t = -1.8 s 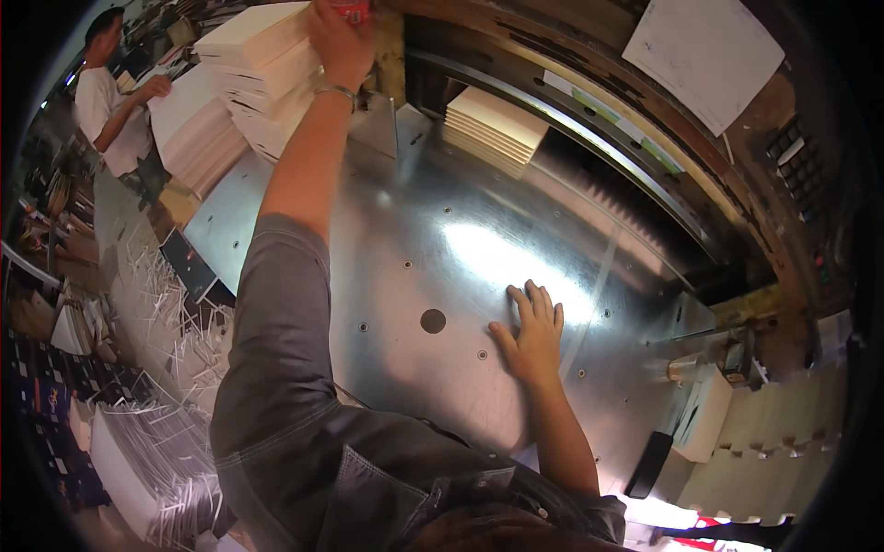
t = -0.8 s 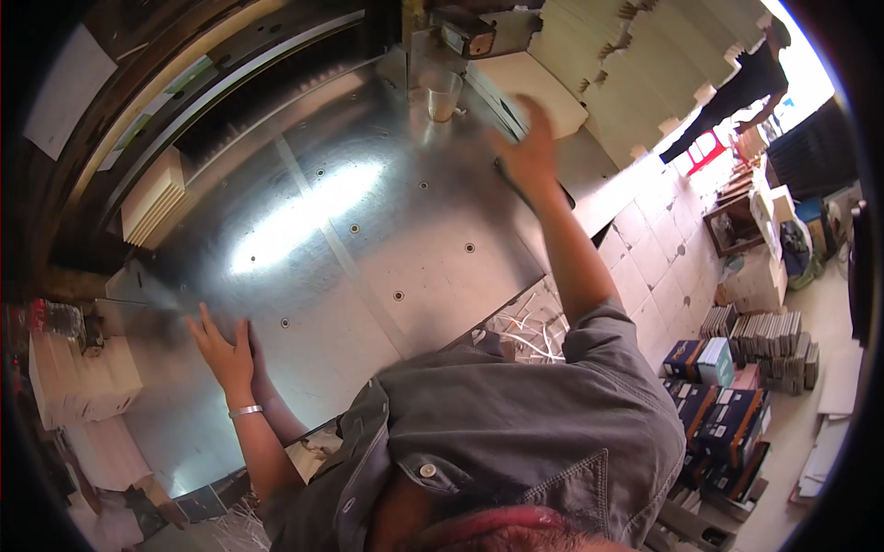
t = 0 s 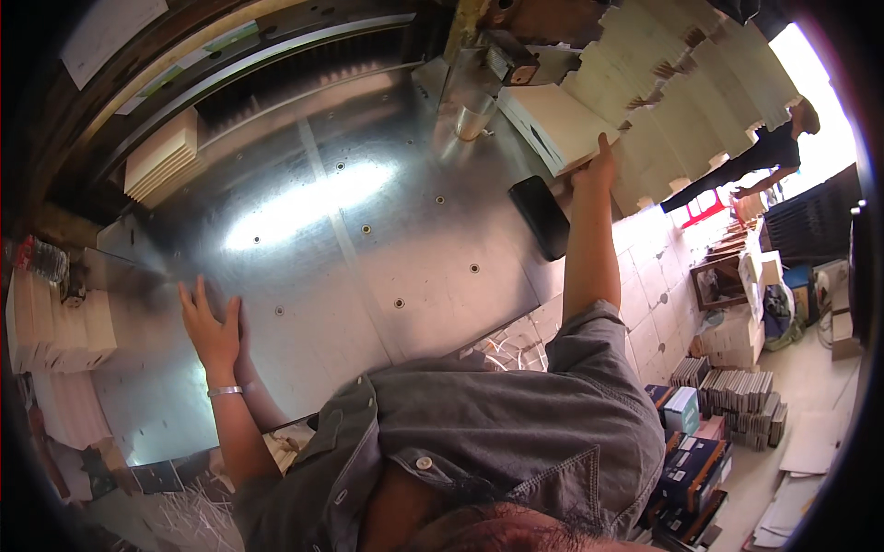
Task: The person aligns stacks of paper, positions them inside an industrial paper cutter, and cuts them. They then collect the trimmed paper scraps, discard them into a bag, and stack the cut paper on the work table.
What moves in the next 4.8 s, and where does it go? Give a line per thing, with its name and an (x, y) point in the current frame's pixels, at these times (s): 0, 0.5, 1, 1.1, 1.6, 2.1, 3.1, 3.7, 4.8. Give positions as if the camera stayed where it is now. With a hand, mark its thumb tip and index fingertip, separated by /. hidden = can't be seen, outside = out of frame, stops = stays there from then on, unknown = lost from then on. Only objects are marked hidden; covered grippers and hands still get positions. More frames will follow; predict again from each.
stack of cream paper blocks: (555, 126) (596, 164) (410, 293) (394, 313) (346, 294) (354, 287) (362, 298) (353, 323) (352, 308)
left hand: (232, 299)/(198, 277) (233, 308)/(199, 284) (362, 342)/(329, 312) (347, 363)/(331, 350) (306, 348)/(262, 302) (326, 351)/(270, 301) (335, 357)/(316, 334) (328, 368)/(306, 344) (323, 339)/(315, 329)
right hand: (601, 136)/(593, 135) (631, 190)/(641, 184) (492, 275)/(472, 254) (475, 264)/(442, 256) (396, 307)/(380, 216) (391, 318)/(407, 233) (399, 320)/(394, 291) (394, 332)/(385, 305) (647, 219)/(647, 167)

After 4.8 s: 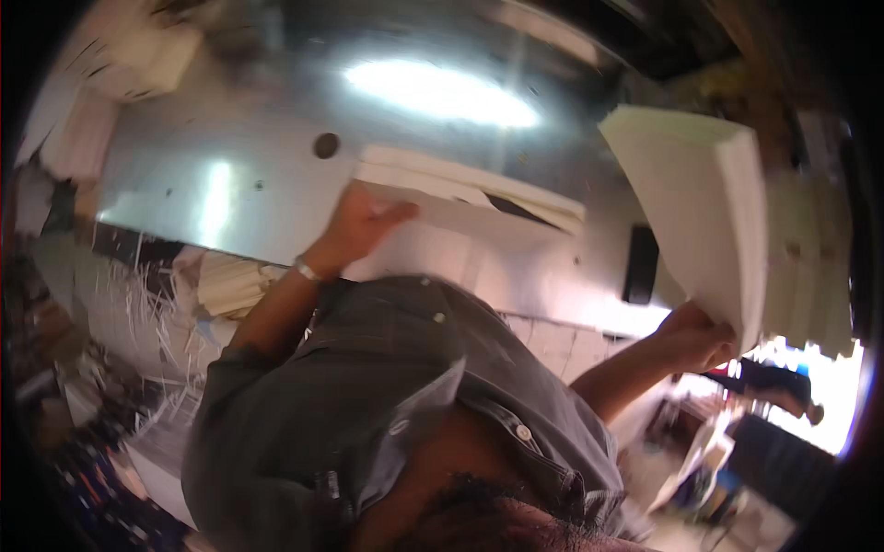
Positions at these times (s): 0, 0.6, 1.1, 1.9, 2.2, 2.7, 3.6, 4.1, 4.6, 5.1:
stack of cream paper blocks: (467, 210) (481, 187) (488, 183) (467, 198) (459, 206) (455, 210) (465, 223) (469, 220) (479, 216) (536, 79)
left hand: (419, 215)/(415, 201) (432, 210)/(397, 130) (430, 210)/(406, 152) (405, 219)/(401, 194) (395, 224)/(395, 200) (399, 223)/(403, 192) (402, 234)/(407, 192) (390, 228)/(391, 180) (396, 227)/(396, 177) (482, 85)/(465, 88)
right hand: (730, 340)/(753, 308) (562, 244)/(560, 200) (517, 237)/(529, 218) (504, 245)/(516, 228) (496, 249)/(513, 231) (492, 250)/(501, 227) (502, 263)/(501, 245) (511, 261)/(511, 245) (519, 259)/(522, 241) (583, 139)/(582, 133)

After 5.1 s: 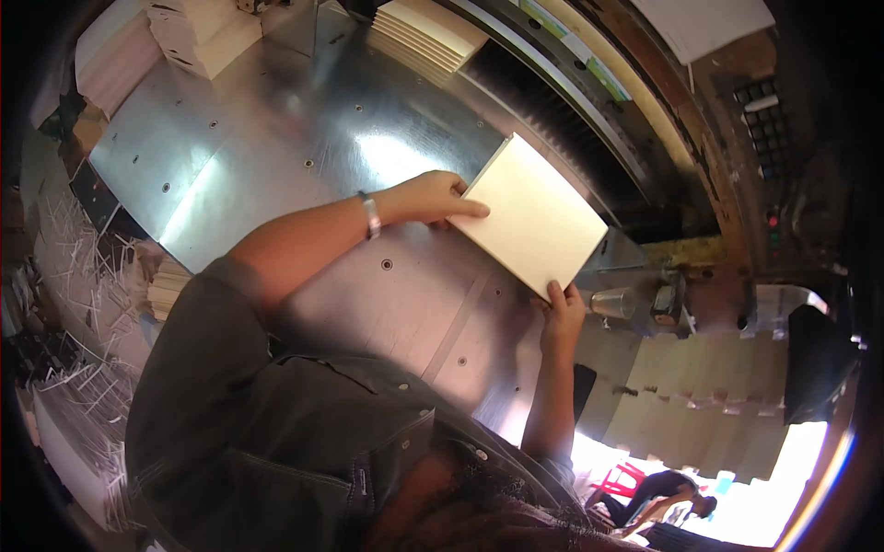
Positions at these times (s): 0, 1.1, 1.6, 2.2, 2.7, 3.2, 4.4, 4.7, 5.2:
stack of cream paper blocks: (530, 218) (525, 93) (524, 91) (513, 86) (519, 88) (516, 86) (517, 94) stops
left hand: (484, 214)/(465, 206) (555, 108)/(497, 93) (557, 113)/(501, 88) (545, 108)/(498, 87) (544, 106)/(497, 88) (548, 116)/(504, 93) (478, 189)/(458, 198) (463, 203)/(438, 208) (457, 214)/(440, 214)
right hand: (552, 281)/(551, 273) (572, 126)/(562, 133) (578, 126)/(563, 133) (539, 144)/(548, 137) (542, 132)/(550, 139) (542, 130)/(552, 140) (736, 433)/(754, 438) (785, 415)/(799, 414) (783, 404)/(786, 404)

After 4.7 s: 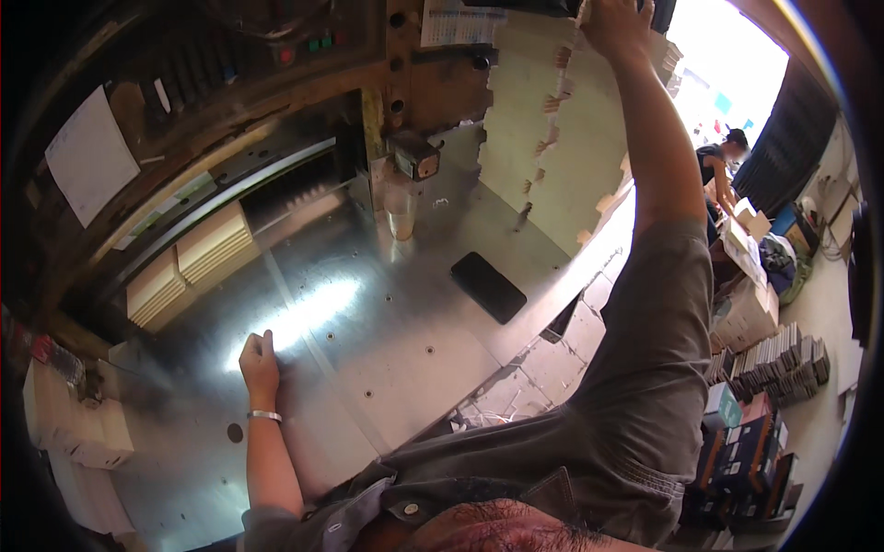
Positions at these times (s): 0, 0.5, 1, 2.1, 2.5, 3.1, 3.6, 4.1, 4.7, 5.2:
stack of cream paper blocks: hidden hidden (610, 18) (732, 138) (419, 291) (312, 382) (322, 390) (282, 349) (294, 378) (301, 380)
left hand: (266, 333)/(265, 353) (275, 339)/(272, 352) (274, 343)/(270, 355) (296, 334)/(284, 328) (329, 427)/(257, 309) (293, 436)/(251, 402) (292, 431)/(267, 407) (284, 410)/(280, 392) (297, 414)/(231, 388) (314, 414)/(272, 386)
right hand: (593, 13)/outside (584, 16)/(587, 11) (615, 22)/outside (781, 183)/(827, 158) (525, 272)/(497, 216) (361, 372)/(342, 313) (352, 359)/(342, 328) (321, 331)/(307, 315) (312, 387)/(253, 367) (336, 383)/(299, 366)

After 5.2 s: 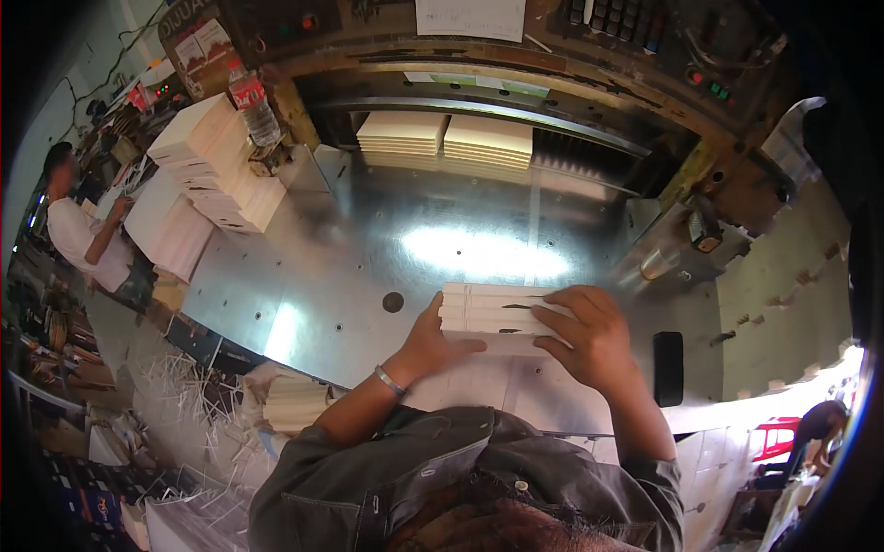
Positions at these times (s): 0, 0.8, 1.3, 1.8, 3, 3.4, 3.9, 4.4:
stack of cream paper blocks: (508, 317) (510, 308) (547, 316) (516, 316) (510, 320) (514, 320) (510, 326) (507, 327)
left hand: (481, 347)/(468, 296) (475, 340)/(471, 315) (480, 327)/(470, 292) (464, 324)/(466, 307) (465, 342)/(458, 316) (468, 342)/(461, 306) (475, 343)/(468, 321) (472, 342)/(469, 322)
right hand: (542, 347)/(534, 312) (557, 353)/(567, 322) (635, 346)/(646, 326) (663, 322)/(679, 307) (543, 364)/(561, 335) (547, 356)/(559, 324) (538, 360)/(549, 336) (537, 363)/(549, 338)

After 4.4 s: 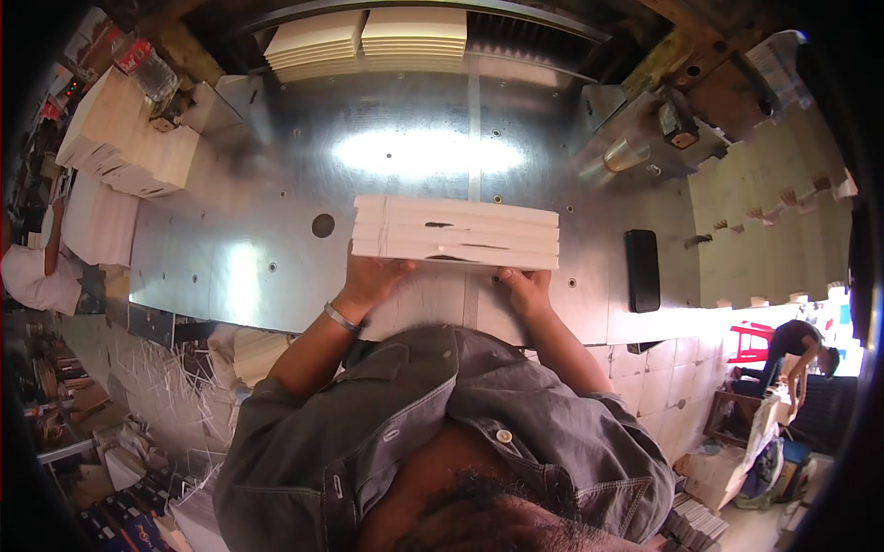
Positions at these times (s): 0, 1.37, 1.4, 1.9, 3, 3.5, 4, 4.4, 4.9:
stack of cream paper blocks: (456, 233) (460, 233) (460, 234) (457, 234) (487, 212) (501, 203) (501, 204) (517, 190) (530, 121)
left hand: (417, 257)/(410, 234) (404, 269)/(396, 236) (403, 268)/(396, 237) (389, 265)/(386, 236) (416, 249)/(411, 214) (451, 219)/(442, 215) (463, 220)/(436, 192) (475, 205)/(447, 180) (446, 183)/(418, 144)
right hand: (496, 270)/(506, 239) (503, 274)/(512, 254) (501, 274)/(510, 255) (510, 274)/(519, 254) (539, 261)/(545, 232) (563, 240)/(575, 216) (527, 261)/(551, 213) (525, 250)/(534, 215) (542, 174)/(546, 137)

